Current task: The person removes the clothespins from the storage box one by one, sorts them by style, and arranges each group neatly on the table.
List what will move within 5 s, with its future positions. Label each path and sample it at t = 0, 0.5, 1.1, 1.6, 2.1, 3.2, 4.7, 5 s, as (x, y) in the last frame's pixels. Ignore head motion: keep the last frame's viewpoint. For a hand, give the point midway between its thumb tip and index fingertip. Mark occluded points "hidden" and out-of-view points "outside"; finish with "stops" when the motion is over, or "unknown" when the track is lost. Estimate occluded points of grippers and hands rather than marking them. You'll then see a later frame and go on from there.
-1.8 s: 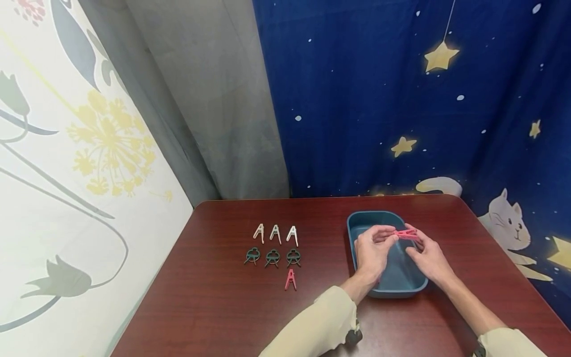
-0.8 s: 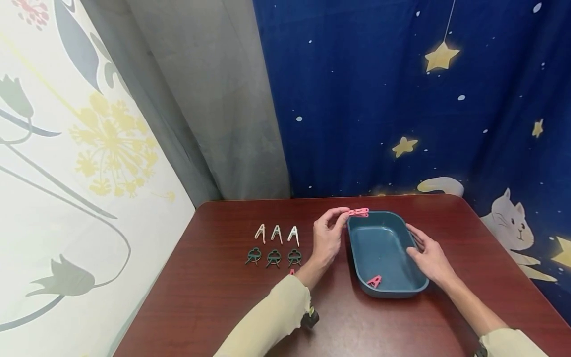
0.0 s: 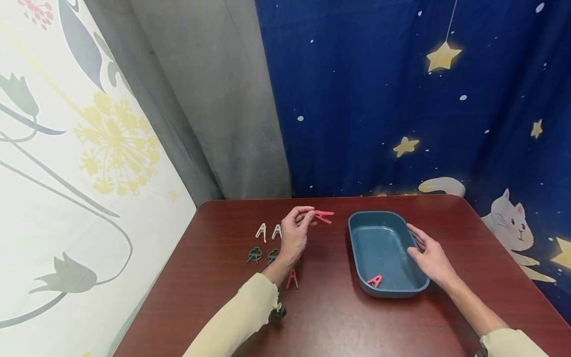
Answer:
pink clothespin: (323, 215) (305, 218) (287, 228) (276, 242) (275, 260) (270, 276) stops
left hand: (310, 211) (292, 217) (276, 226) (268, 235) (269, 251) (267, 265) (299, 202) (335, 206)

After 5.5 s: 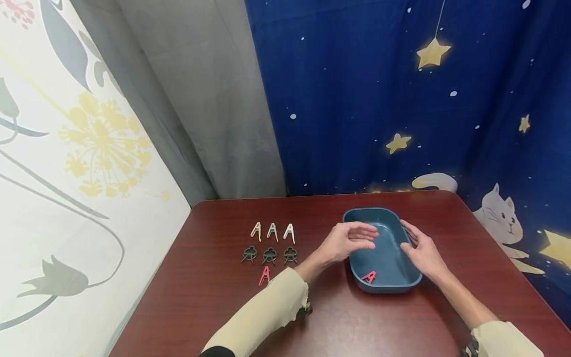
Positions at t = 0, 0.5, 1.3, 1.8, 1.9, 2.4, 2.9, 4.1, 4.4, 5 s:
pink clothespin: (369, 277) (369, 277) (369, 279) (373, 281) (374, 281) hidden hidden (397, 274) (393, 268) (391, 253)
left hand: (372, 239) (381, 264) (375, 277) (379, 280) (384, 282) (397, 285) (402, 287) (403, 271) (398, 262) (388, 247)

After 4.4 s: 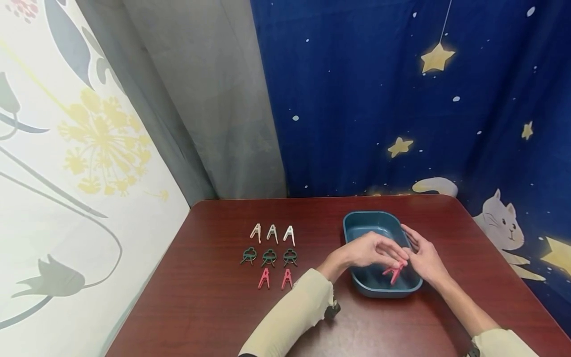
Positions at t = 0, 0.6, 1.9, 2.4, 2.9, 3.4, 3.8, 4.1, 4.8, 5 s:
pink clothespin: (394, 272) (392, 257) (348, 224) (322, 222) (298, 227) (276, 241) (262, 256) (253, 264) (245, 278) (245, 278)
left hand: (399, 266) (390, 251) (339, 219) (312, 218) (288, 223) (268, 234) (256, 247) (248, 255) (243, 269) (243, 269)

